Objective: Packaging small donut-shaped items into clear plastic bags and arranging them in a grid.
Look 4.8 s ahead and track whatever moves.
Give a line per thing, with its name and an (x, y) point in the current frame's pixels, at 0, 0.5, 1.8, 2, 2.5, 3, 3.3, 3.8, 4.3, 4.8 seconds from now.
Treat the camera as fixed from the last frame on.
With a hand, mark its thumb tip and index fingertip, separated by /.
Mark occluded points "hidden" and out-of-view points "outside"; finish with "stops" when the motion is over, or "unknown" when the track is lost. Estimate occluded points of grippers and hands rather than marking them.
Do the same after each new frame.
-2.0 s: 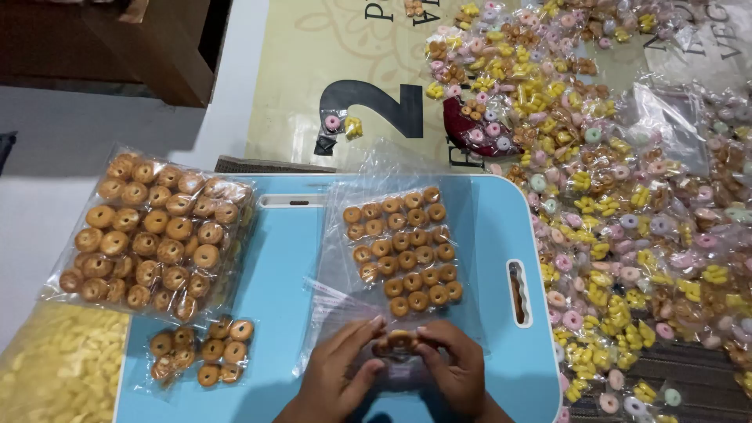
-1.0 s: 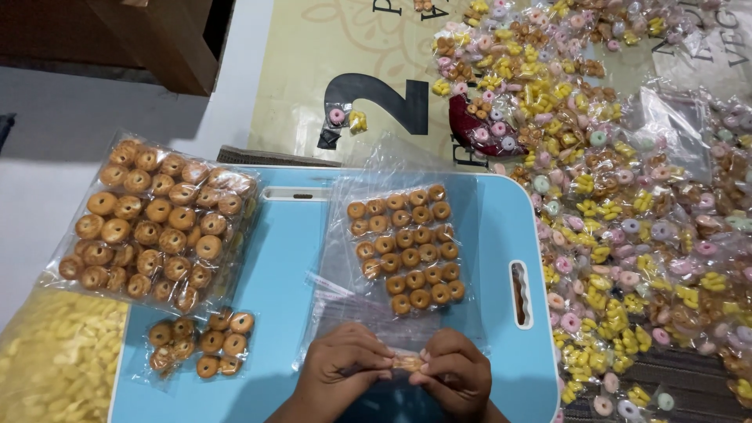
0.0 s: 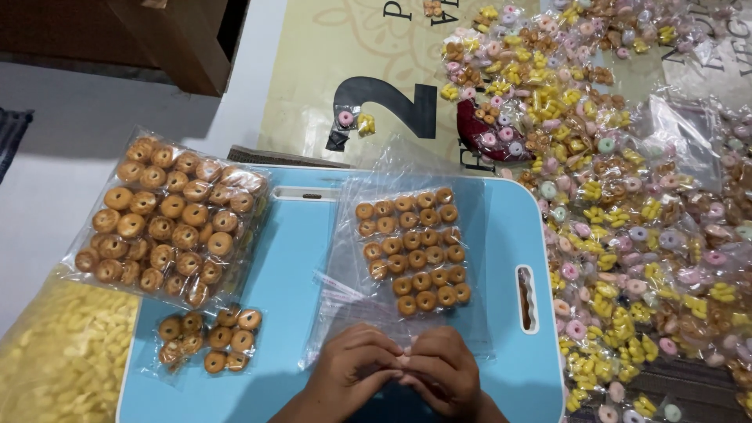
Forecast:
small packet of brown mini donuts: (403, 360) (400, 351) (404, 371) (403, 359) (402, 363) (401, 365) (404, 361) (386, 361) (405, 362) (404, 355)
left hand: (403, 368)/(402, 365) (385, 355)/(383, 355) (384, 357)/(388, 358) (379, 349)/(381, 346) (400, 367)/(400, 366) (402, 370)/(397, 369) (392, 362)/(388, 359) (388, 372)/(396, 339) (404, 370)/(401, 360) (393, 361)/(395, 352)
right hand: (404, 378)/(400, 359) (424, 358)/(424, 354) (388, 389)/(395, 364) (417, 367)/(414, 357) (406, 371)/(403, 363) (406, 371)/(407, 367) (423, 364)/(424, 360) (408, 369)/(403, 359) (413, 367)/(411, 363) (424, 361)/(419, 352)

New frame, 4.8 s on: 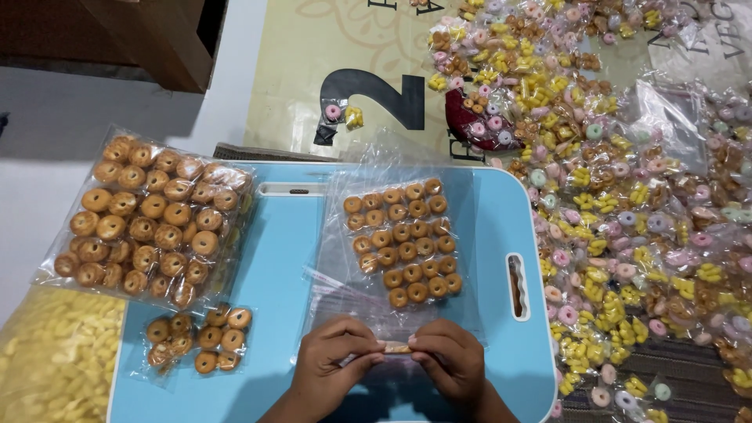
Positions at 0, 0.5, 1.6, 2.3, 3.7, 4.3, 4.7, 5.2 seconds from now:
small packet of brown mini donuts: (396, 348) (399, 357) (397, 361) (393, 365) (392, 368) (532, 306) (458, 320) (411, 342)
left hand: (385, 354)/(387, 345) (400, 367)/(403, 350) (395, 363)/(395, 362) (396, 367)/(388, 367) (403, 386)/(406, 353) (398, 354)/(396, 334) (403, 378)/(407, 340) (400, 351)/(394, 346)
right hand: (416, 353)/(411, 344) (400, 370)/(400, 360) (402, 368)/(403, 362) (400, 373)/(398, 365) (393, 370)/(397, 358) (544, 321)/(544, 302) (473, 327)/(483, 303) (412, 370)/(410, 336)

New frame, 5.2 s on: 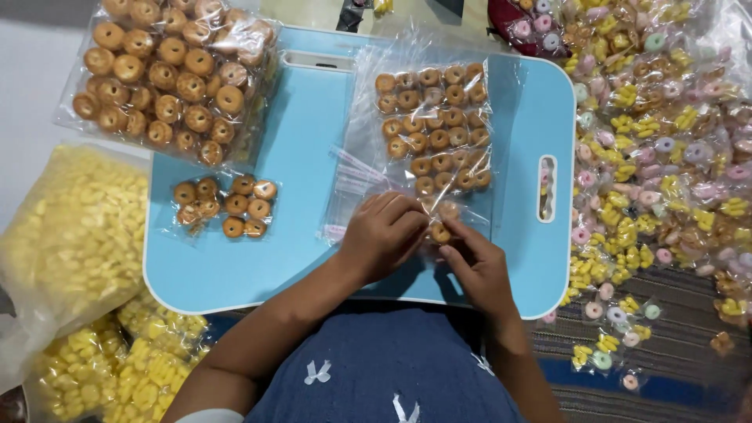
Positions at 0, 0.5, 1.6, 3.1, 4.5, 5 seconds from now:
small packet of brown mini donuts: (441, 221) (417, 183) (409, 181) hidden hidden hidden
clear bag with a grid of brown donuts: (437, 132) (434, 131) (435, 136) (444, 145) (432, 170) (431, 178)
left hand: (429, 228)/(423, 224) (427, 229)/(421, 219) (384, 231)/(395, 223) (387, 226)/(393, 211) (376, 205)/(365, 220) (376, 201)/(363, 218)
right hand: (438, 247)/(439, 216) (417, 222)/(434, 218) (514, 232)/(513, 215) (470, 239)/(460, 233) (478, 221)/(471, 232) (475, 216)/(479, 237)

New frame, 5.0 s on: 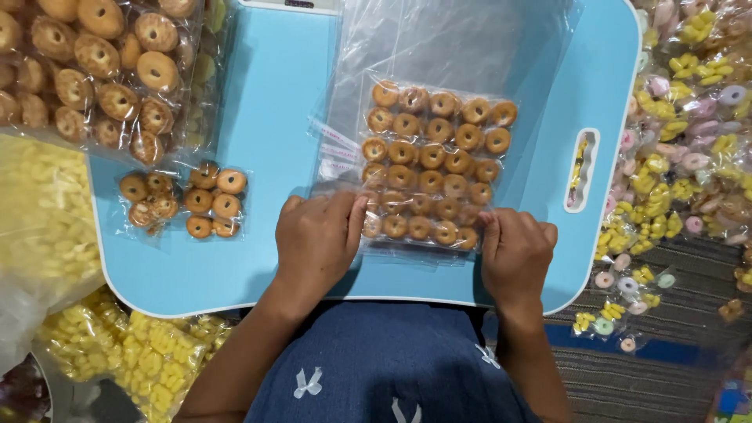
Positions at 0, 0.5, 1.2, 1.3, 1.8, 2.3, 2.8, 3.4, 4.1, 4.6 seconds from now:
clear bag with a grid of brown donuts: (434, 165) (433, 164) (442, 160) (447, 163) (187, 53) (115, 17) (106, 25) stops
light blue lap table: (360, 150) (360, 150) (360, 150) (360, 150) (360, 150) (360, 150) (360, 150) (362, 155) (298, 248) (308, 192)
left hand: (363, 201)/(349, 221) (393, 245)/(388, 239) (447, 212)/(453, 199) (436, 211)/(457, 190) (41, 120)/(39, 91) outside (57, 189)/(52, 163) (98, 213)/(120, 239) outside outside
right hand: (485, 211)/(488, 233) (482, 206)/(483, 226) (526, 221)/(502, 199) (589, 235)/(615, 183) (264, 81)/outside outside outside (594, 224)/(587, 228) unknown

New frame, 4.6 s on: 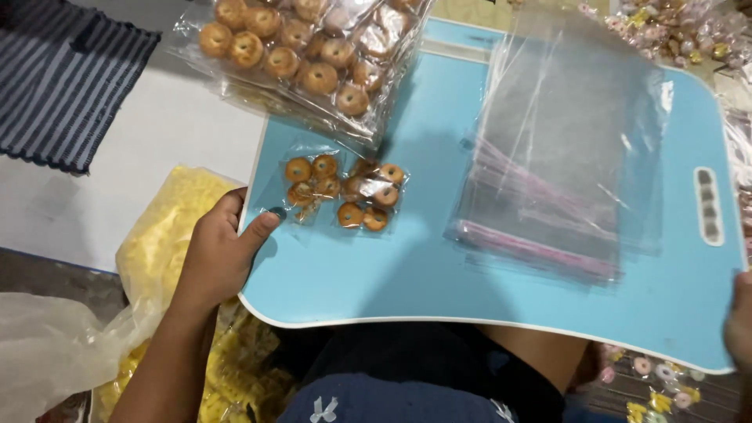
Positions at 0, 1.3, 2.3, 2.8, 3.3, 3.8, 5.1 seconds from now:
light blue lap table: (493, 188) (466, 210) (472, 205) stops
left hand: (275, 214)/(270, 203) (310, 240)/(296, 223) (494, 251)/(502, 207) (488, 244)/(483, 199) (476, 262)/(476, 233) (455, 265)/(460, 228) (493, 243)/(489, 220)

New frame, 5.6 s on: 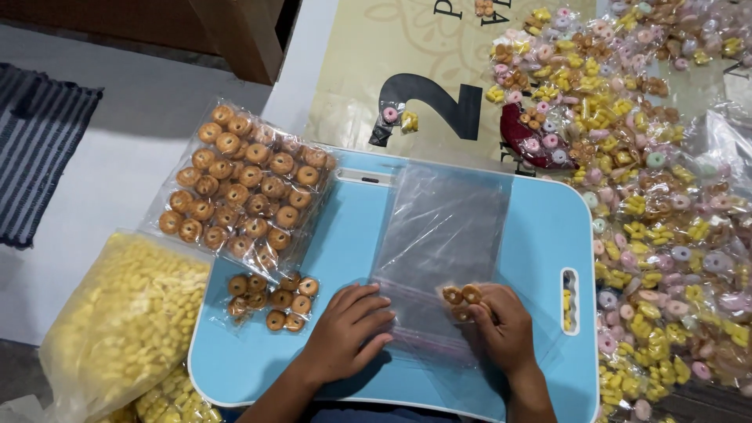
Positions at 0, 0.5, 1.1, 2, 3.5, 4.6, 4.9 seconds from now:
small packet of four brown mini donuts: (462, 301) (460, 303) (458, 303) (460, 301) (441, 304) (430, 306) (431, 309)
left hand: (391, 335)/(393, 315) (380, 328)/(389, 324) (382, 328)/(389, 326) (382, 328)/(389, 325) (381, 327)/(385, 325) (392, 321)/(408, 292) (401, 302)/(396, 254)

